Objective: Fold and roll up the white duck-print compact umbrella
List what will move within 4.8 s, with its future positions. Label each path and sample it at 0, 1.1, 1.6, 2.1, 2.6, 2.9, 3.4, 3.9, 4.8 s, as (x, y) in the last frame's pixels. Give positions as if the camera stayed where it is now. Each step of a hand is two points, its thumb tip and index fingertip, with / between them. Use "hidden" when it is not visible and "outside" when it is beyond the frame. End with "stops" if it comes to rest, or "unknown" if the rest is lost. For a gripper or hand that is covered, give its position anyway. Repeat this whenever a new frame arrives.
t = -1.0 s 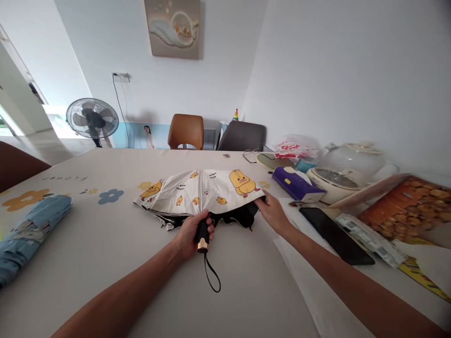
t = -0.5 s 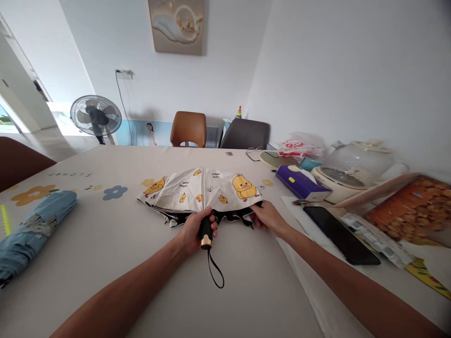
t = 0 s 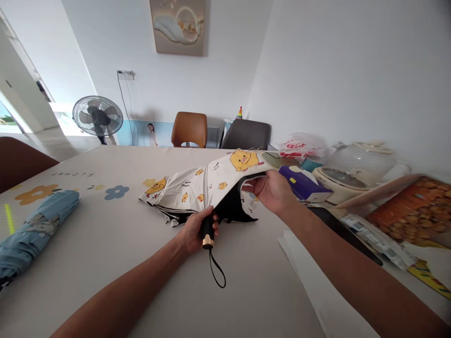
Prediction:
white duck-print compact umbrella: (205, 192) (200, 196) (196, 199) (195, 199) (196, 199) (199, 198) stops
left hand: (213, 207)/(215, 214) (212, 208)/(215, 217) (210, 212)/(214, 216) (210, 202)/(215, 214) (205, 201)/(215, 217) (204, 201)/(214, 217) (205, 199)/(214, 213) (211, 205)/(213, 213) (215, 207)/(215, 219)
right hand: (255, 166)/(243, 164) (233, 182)/(226, 181) (191, 178)/(191, 182) (169, 188)/(171, 195) (220, 222)/(221, 211) (226, 221)/(228, 217) (217, 191)/(214, 185) (213, 208)/(207, 201) (207, 161)/(207, 163)

